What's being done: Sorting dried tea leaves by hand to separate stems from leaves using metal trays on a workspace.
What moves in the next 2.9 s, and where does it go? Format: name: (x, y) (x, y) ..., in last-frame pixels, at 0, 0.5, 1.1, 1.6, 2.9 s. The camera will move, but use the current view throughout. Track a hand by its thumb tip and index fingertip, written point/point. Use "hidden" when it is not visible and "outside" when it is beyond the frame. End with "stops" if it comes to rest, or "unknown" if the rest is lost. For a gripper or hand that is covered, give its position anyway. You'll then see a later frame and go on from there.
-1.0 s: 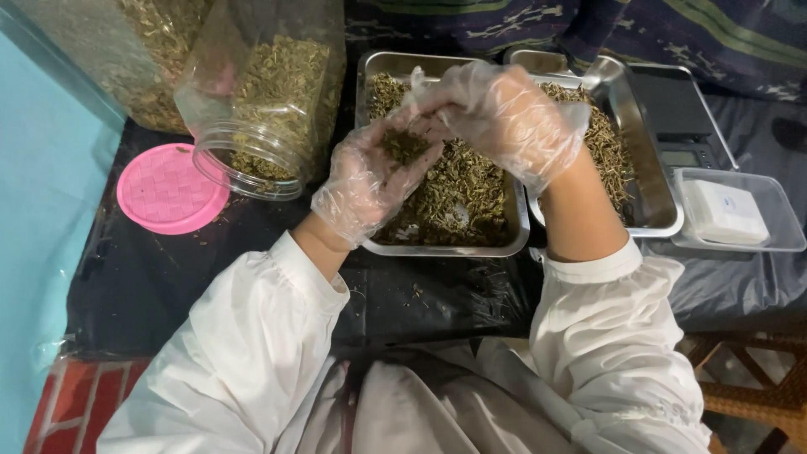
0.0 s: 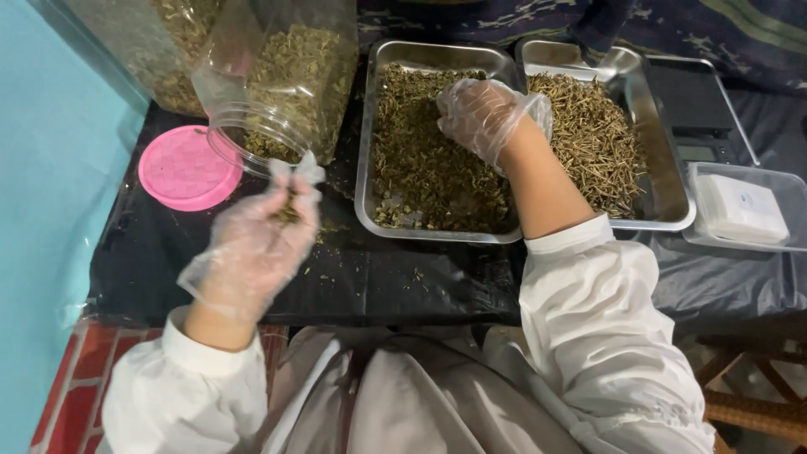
handful of dried tea leaves: (288, 209) (282, 103) hidden hidden hidden
left hand: (288, 191)/(281, 165) (267, 66)/(275, 55) (328, 98)/(328, 47) (294, 82)/(289, 29) (238, 140)/(246, 106)

